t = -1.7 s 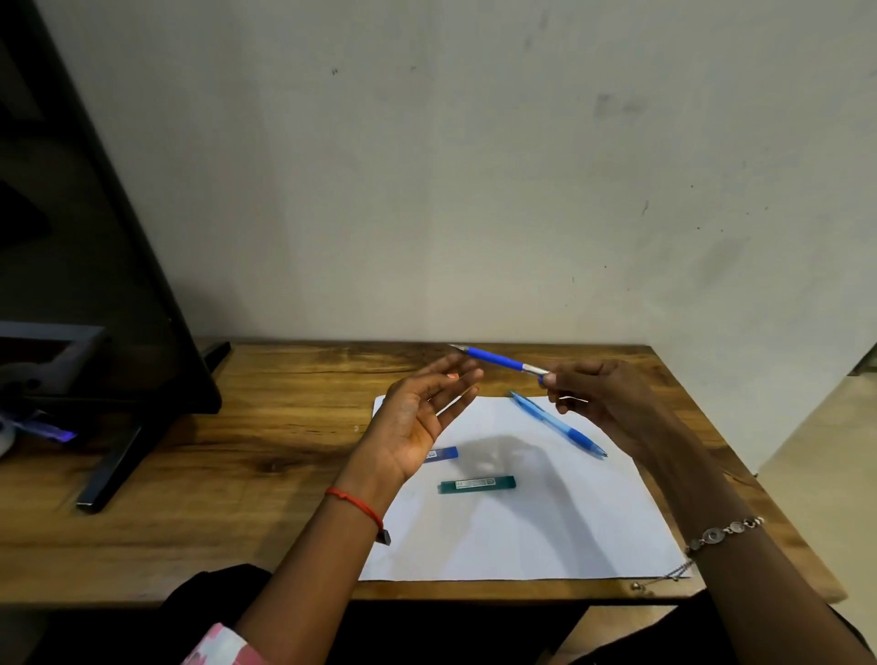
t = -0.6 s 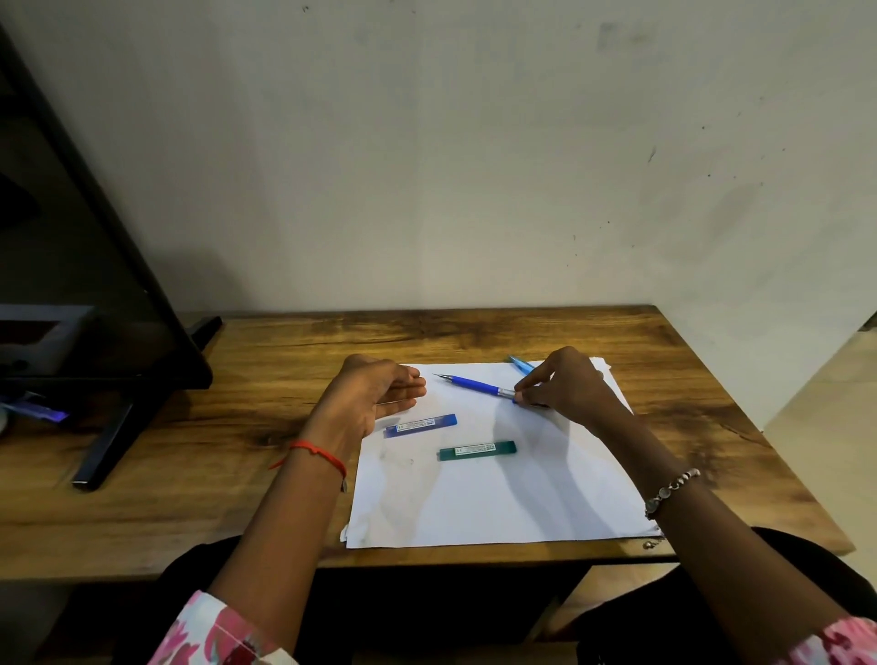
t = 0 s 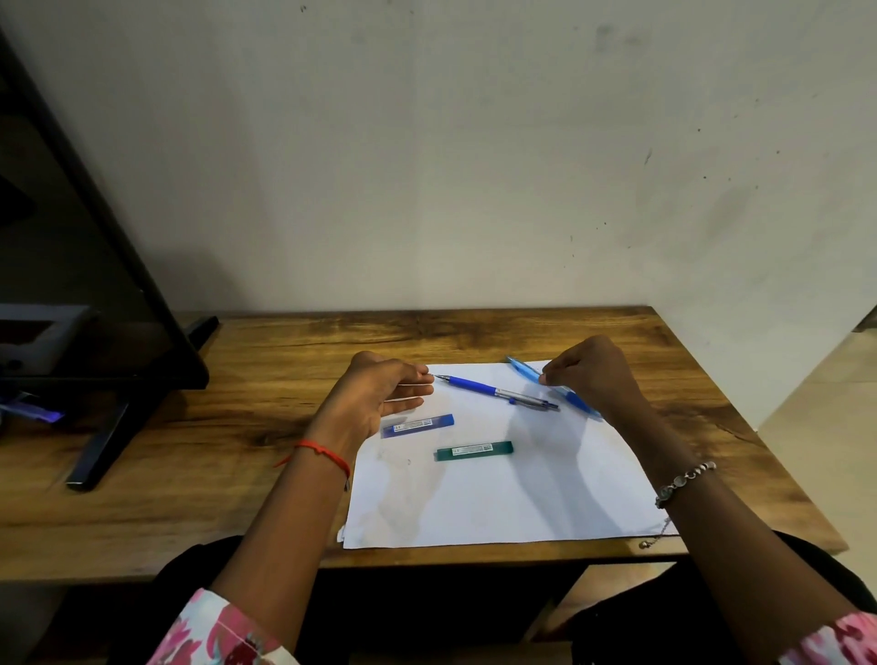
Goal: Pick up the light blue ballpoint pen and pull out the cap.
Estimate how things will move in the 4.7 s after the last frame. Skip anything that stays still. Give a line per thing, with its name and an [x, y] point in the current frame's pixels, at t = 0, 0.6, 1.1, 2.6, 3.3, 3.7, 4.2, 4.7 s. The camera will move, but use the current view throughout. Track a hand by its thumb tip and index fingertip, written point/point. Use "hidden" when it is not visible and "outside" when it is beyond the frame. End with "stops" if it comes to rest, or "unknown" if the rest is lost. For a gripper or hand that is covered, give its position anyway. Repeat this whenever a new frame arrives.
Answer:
light blue mechanical pencil: [551, 385] [531, 337] [488, 385] [477, 414] [472, 410] [478, 410] [459, 416] [454, 416]
small translucent blue pencil cap: [510, 359] [512, 278] [479, 313] hidden hidden hidden hidden hidden
left hand: [420, 371]/[428, 374] [454, 344]/[464, 350] [478, 345]/[488, 342] [501, 380]/[505, 375] [498, 379]/[498, 376] [503, 384]/[502, 384] [491, 385]/[490, 385] [486, 385]/[485, 383]
right hand: [539, 377]/[544, 371] [524, 342]/[522, 347] [479, 371]/[478, 380] [546, 295]/[545, 321] [510, 347]/[505, 353] [521, 346]/[519, 350] [529, 415]/[527, 413] [522, 415]/[506, 410]

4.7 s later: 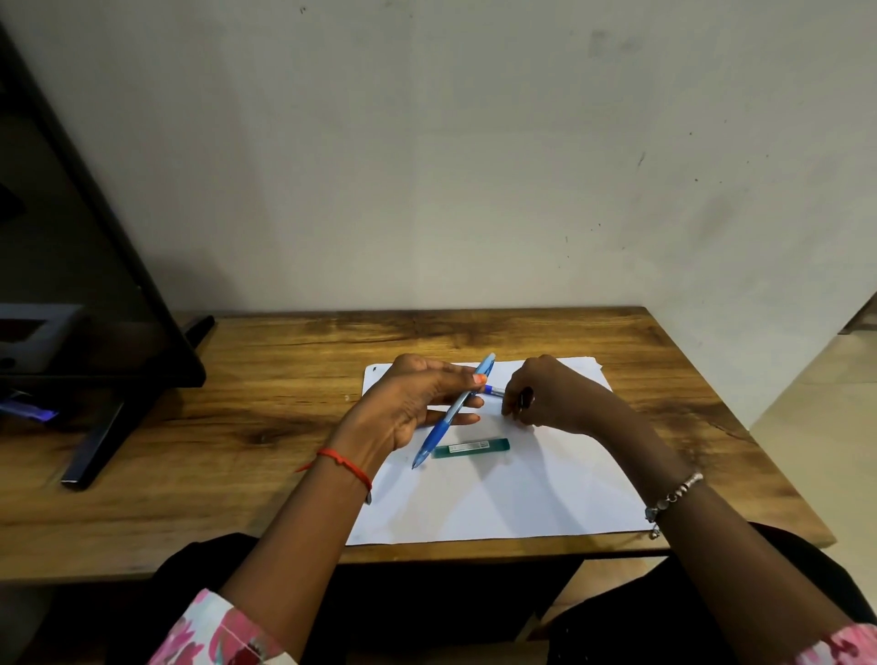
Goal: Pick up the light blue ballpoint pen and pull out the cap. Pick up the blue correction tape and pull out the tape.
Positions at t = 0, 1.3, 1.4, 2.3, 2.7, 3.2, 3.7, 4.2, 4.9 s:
light blue mechanical pencil: [454, 410] [456, 412] [457, 412] [475, 409] [465, 385] [458, 402] [492, 412] stops
blue pencil lead case: [422, 421] [422, 421] [422, 421] [422, 421] [422, 421] [422, 421] [422, 421] [416, 426] [511, 364]
small blue lead case cap: [445, 417] [445, 417] [445, 417] [445, 417] [445, 417] [445, 417] [445, 417] [443, 423] [516, 323]
left hand: [484, 382]/[483, 381] [487, 385]/[483, 388] [487, 385]/[484, 388] [493, 399]/[498, 389] [432, 393]/[436, 376] [429, 401]/[432, 386] [415, 387]/[417, 376] [429, 392]/[430, 384] [502, 366]/[522, 367]
right hand: [518, 412]/[503, 408] [527, 430]/[524, 413] [531, 425]/[527, 411] [512, 406]/[497, 390] [505, 397]/[501, 378] [493, 412]/[490, 393] [449, 418]/[440, 397] [447, 422]/[440, 412] [512, 342]/[506, 318]

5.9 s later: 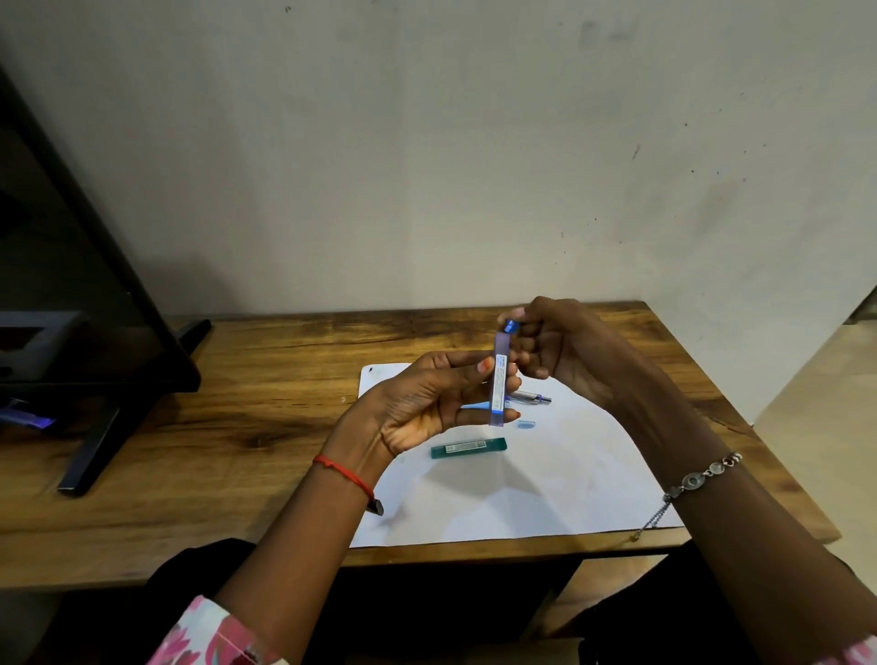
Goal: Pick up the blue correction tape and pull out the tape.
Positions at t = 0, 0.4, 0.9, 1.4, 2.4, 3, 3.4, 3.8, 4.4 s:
blue pencil lead case: [500, 378] [492, 381] [467, 384] [467, 396] stops
small blue lead case cap: [510, 326] [532, 355] [530, 388] hidden hidden hidden hidden hidden hidden
left hand: [493, 370]/[521, 373] [486, 371]/[510, 376] [465, 384]/[481, 389] [467, 385]/[481, 396] [470, 394]/[482, 399] [466, 390]/[490, 390] [473, 387]/[496, 387] [467, 384]/[487, 385] [474, 388]/[489, 390]
right hand: [513, 317]/[502, 330] [501, 343]/[491, 352] [497, 379]/[485, 382] [503, 387]/[493, 386] [499, 361]/[499, 369] [541, 307]/[540, 326] [507, 333]/[513, 352] [540, 343]/[520, 326] [492, 343]/[488, 338]

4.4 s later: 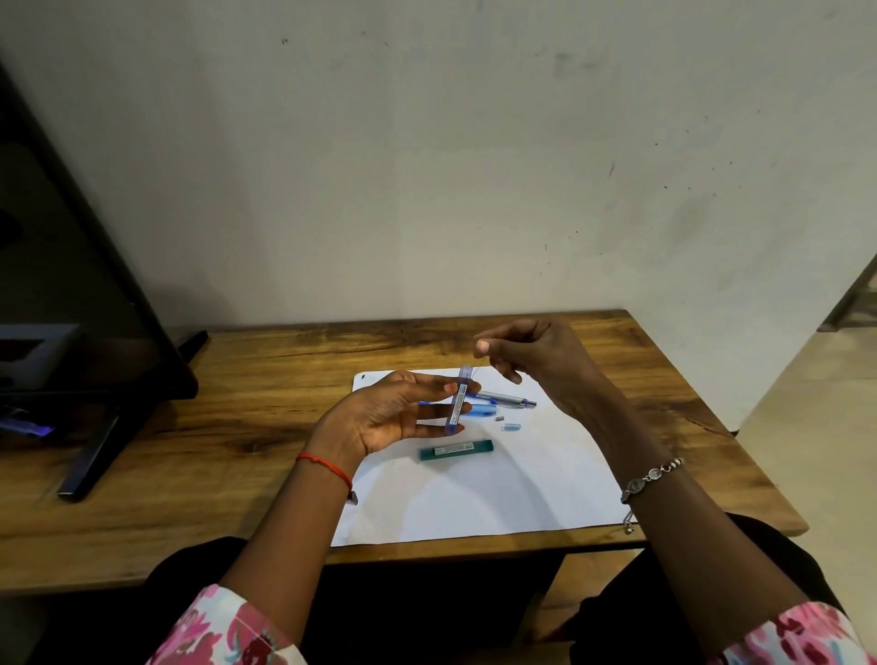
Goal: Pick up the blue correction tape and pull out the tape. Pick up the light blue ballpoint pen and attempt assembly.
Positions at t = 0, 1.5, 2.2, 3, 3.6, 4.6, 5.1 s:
light blue mechanical pencil: [473, 410] [473, 410] [473, 410] [473, 410] [455, 411] [450, 362] [451, 364]
blue pencil lead case: [459, 399] [459, 396] [455, 384] [427, 430] stops
small blue lead case cap: hidden [463, 360] [475, 358] [458, 432] stops
thin pencil lead: hidden hidden hidden hidden [491, 355] [501, 290] [499, 293]
left hand: [461, 392]/[475, 393] [457, 387]/[473, 388] [423, 364]/[434, 365] [435, 390]/[440, 392] [459, 400]/[457, 392] [458, 359]/[460, 347] [461, 360]/[463, 350]
right hand: [477, 348]/[473, 344] [463, 357]/[462, 347] [483, 361]/[469, 348] [454, 380]/[456, 379] [497, 339]/[493, 346] [500, 283]/[498, 273] [495, 287]/[493, 278]

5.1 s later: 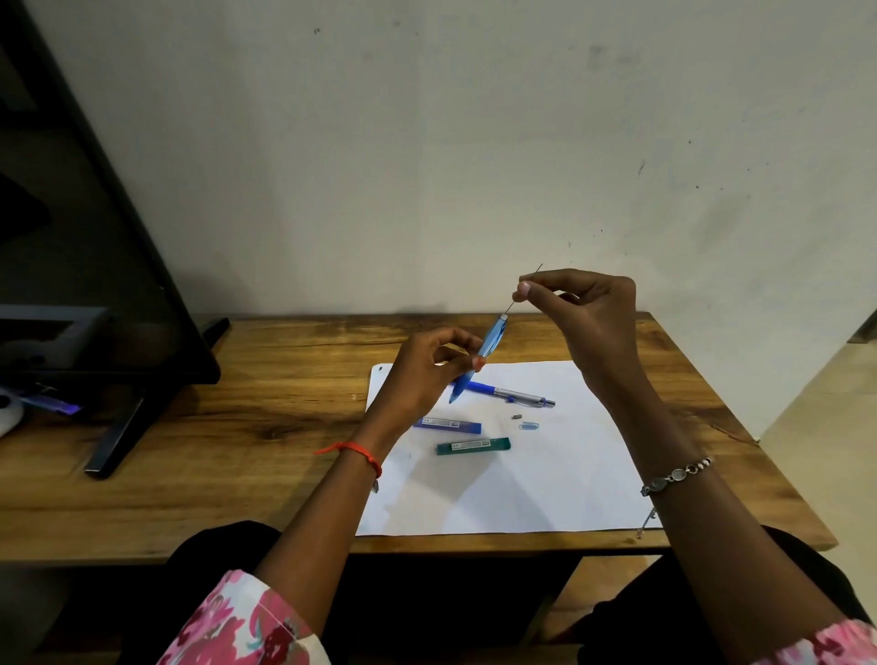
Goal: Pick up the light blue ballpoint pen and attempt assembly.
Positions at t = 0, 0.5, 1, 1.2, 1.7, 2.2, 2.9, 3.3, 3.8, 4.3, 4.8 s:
small translucent blue pencil cap: [529, 425] [529, 425] [529, 425] [529, 425] [529, 425] [529, 425] [529, 425] [529, 425] [529, 425] [531, 416] [522, 293]
tiny pencil eraser plug: [517, 417] [517, 417] [517, 417] [515, 416] [509, 368] [502, 310] [504, 312] [508, 315] [502, 307] [490, 296] [498, 307]
right hand: [520, 283]/[518, 274] [518, 293]/[508, 299] [522, 413]/[521, 404] [514, 413]/[515, 401] [522, 309]/[511, 299] [509, 310]/[500, 300] [507, 312]/[499, 302] [514, 313]/[502, 308] [522, 326]/[512, 314] [534, 413]/[532, 411] [526, 298]/[518, 280]

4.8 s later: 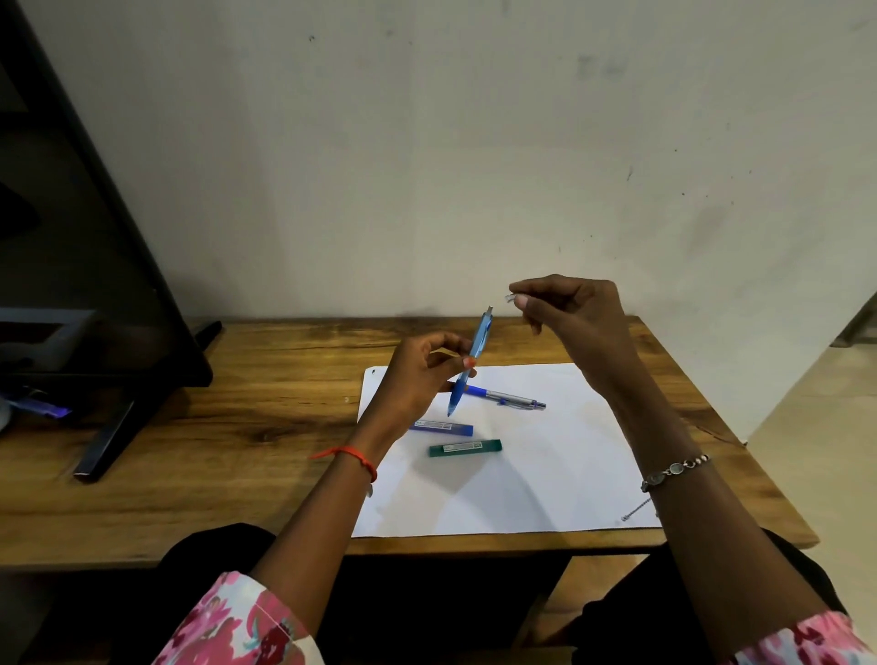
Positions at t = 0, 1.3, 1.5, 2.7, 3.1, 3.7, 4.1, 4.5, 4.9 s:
light blue mechanical pencil: [470, 362] [477, 359] [485, 337] [576, 265] [582, 264] [573, 275] [572, 276] [569, 281] [567, 285]
small translucent blue pencil cap: [513, 296] [494, 307] [498, 276] hidden hidden hidden hidden hidden hidden
left hand: [472, 355]/[474, 345] [478, 350]/[482, 343] [485, 333]/[488, 322] [515, 362]/[540, 368] [515, 366]/[541, 363] [513, 365]/[535, 368] [512, 367]/[536, 371] stops
right hand: [516, 301]/[509, 283] [500, 307]/[483, 294] [491, 295]/[471, 294] [607, 180]/[588, 241] [615, 179]/[591, 236] [604, 190]/[579, 241] [602, 192]/[574, 241] [598, 203]/[568, 249] [596, 206]/[569, 249]

